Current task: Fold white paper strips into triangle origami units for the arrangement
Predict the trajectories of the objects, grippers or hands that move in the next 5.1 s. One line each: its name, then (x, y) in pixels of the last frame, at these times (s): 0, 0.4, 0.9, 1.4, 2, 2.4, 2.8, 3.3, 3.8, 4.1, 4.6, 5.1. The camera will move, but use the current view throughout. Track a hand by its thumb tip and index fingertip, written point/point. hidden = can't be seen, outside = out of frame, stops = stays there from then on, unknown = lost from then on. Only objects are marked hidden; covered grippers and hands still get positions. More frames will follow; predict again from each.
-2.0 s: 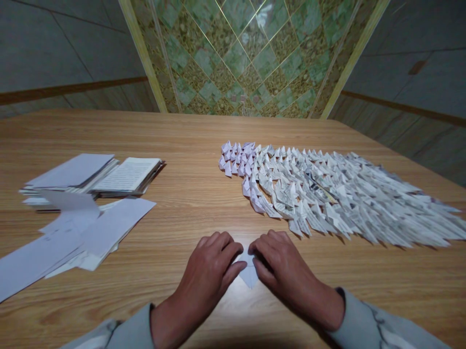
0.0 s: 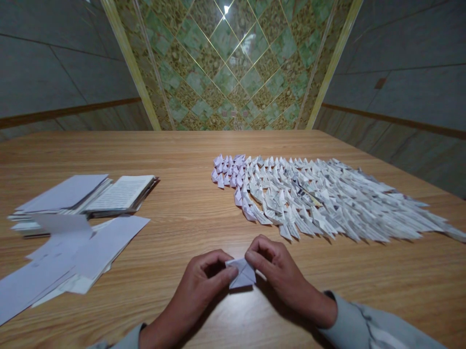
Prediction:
folded white paper boat: (241, 272) (238, 260) (237, 261) (237, 272) (239, 267) (238, 266) (238, 266) (236, 263) (237, 267) (236, 269) (236, 270) (233, 260)
left hand: (238, 268)/(237, 275) (234, 256)/(229, 260) (230, 264)/(232, 250) (229, 273)/(229, 280) (230, 265)/(226, 272) (230, 264)/(229, 267) (232, 268)/(235, 270) (235, 265)/(234, 271) (237, 270)/(237, 278) (235, 269)/(235, 282) (230, 261)/(229, 273) (230, 258)/(230, 263)
right hand: (244, 252)/(251, 269) (229, 280)/(236, 261) (239, 262)/(245, 269) (238, 268)/(247, 277) (248, 266)/(253, 273) (246, 268)/(244, 266) (240, 268)/(236, 269) (238, 266)/(239, 268) (236, 271)/(238, 275) (237, 271)/(238, 277) (241, 264)/(238, 276) (243, 261)/(238, 270)

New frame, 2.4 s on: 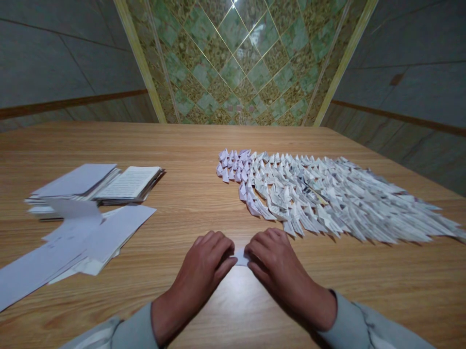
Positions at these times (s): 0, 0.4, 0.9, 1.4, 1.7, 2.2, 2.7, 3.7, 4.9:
left hand: (233, 256)/(232, 259) (236, 260)/(238, 262) (239, 257)/(238, 262) (240, 262)/(240, 269) (239, 260)/(238, 273) (234, 252)/(233, 264) (235, 250)/(234, 255) (239, 258)/(237, 265) (240, 260)/(238, 257)
right hand: (248, 261)/(247, 259) (243, 260)/(240, 261) (242, 258)/(242, 260) (240, 262)/(241, 267) (241, 262)/(242, 268) (245, 256)/(242, 268) (247, 253)/(242, 262) (244, 251)/(249, 263) (249, 257)/(242, 250)

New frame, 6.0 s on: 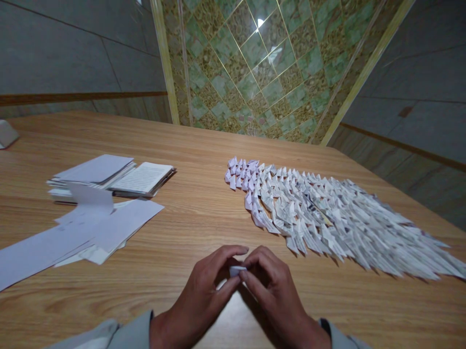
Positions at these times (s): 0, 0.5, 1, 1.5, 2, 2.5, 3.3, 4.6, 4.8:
folded white paper boat: (237, 271) (240, 272) (244, 272) (245, 275) (245, 281) (243, 276) (241, 279) (236, 280) (240, 278)
left hand: (242, 276)/(246, 255) (246, 272)/(240, 288) (245, 270)/(241, 282) (247, 270)/(244, 282) (245, 276)/(242, 291) (245, 271)/(238, 284) (244, 272)/(240, 283) (241, 275)/(234, 284) (238, 271)/(238, 267)
right hand: (240, 270)/(241, 277) (244, 267)/(246, 279) (248, 262)/(251, 277) (246, 263)/(250, 277) (243, 266)/(247, 278) (247, 262)/(248, 274) (242, 268)/(244, 278) (237, 278)/(242, 283) (243, 274)/(245, 279)

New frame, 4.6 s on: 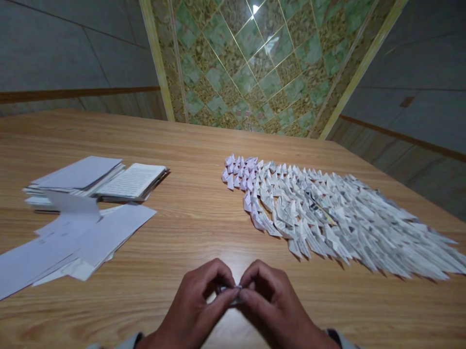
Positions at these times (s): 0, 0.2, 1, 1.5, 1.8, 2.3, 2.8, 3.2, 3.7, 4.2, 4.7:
folded white paper boat: (234, 294) (240, 291) (239, 296) (241, 299) (243, 274) (242, 282) (242, 283) (239, 278) (241, 275) (240, 275) (237, 267)
left hand: (240, 287)/(232, 297) (237, 283)/(237, 277) (241, 292)/(237, 301) (240, 284)/(240, 303) (226, 263)/(226, 273) (225, 267)/(223, 277) (226, 266)/(223, 275) (224, 268)/(223, 277) (238, 273)/(224, 261) (238, 274)/(235, 275) (237, 265)/(231, 263)
right hand: (236, 292)/(241, 296) (242, 286)/(245, 291) (242, 290)/(245, 298) (249, 284)/(248, 299) (263, 266)/(259, 276) (244, 306)/(241, 297) (242, 293)/(240, 290) (251, 283)/(249, 291) (247, 277)/(249, 279) (246, 279)/(250, 278) (254, 269)/(252, 272)

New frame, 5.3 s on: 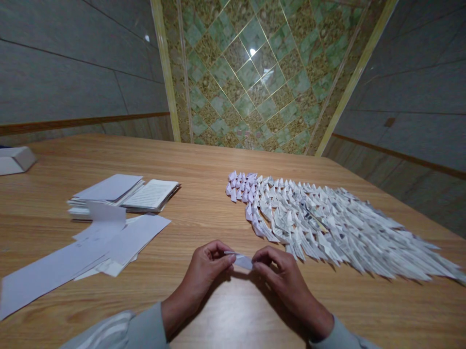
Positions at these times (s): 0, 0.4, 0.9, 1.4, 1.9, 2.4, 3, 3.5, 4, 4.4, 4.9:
folded white paper boat: (242, 261) (239, 258) (242, 241) (238, 204) (243, 204) hidden hidden hidden hidden hidden hidden
folded white paper boat: (229, 190) (229, 190) (229, 190) (229, 190) (229, 190) (229, 190) (219, 190) (217, 191) (220, 188) (221, 185) hidden
left hand: (240, 255)/(231, 259) (237, 243)/(233, 249) (227, 238)/(225, 233) (227, 247)/(228, 242) (228, 248)/(228, 245) (228, 251)/(228, 248) (226, 251)/(230, 249) stops
right hand: (256, 264)/(253, 268) (251, 267)/(248, 273) (249, 252)/(244, 251) (236, 214)/(239, 207) (241, 215)/(240, 218) (227, 214)/(227, 215) (218, 201)/(220, 193) (217, 199)/(219, 192) unknown

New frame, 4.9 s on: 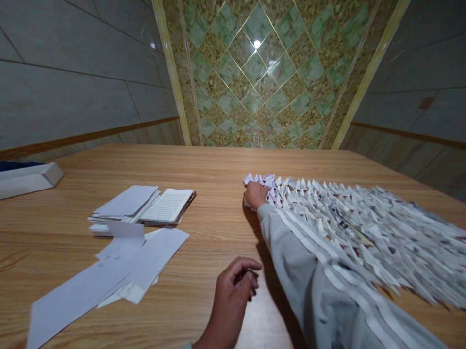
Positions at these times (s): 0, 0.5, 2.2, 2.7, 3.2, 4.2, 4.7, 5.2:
rectangular white paper sheet: (127, 201) (127, 201) (132, 195) (119, 176) (273, 289) (286, 301) (282, 298) (279, 294)
left hand: (256, 273)/(260, 271) (256, 271)/(260, 269) (129, 201)/(123, 197) (119, 161)/(112, 157) (251, 287)/(251, 296) (266, 303)/(263, 309) (263, 307)/(263, 269) (260, 301)/(261, 275)
right hand: (244, 193)/(248, 188) (236, 194)/(237, 187) (293, 310)/(296, 332) (295, 310)/(295, 329) (302, 319)/(291, 281) (295, 316)/(296, 322) (292, 298)/(302, 308) (291, 293)/(301, 301)

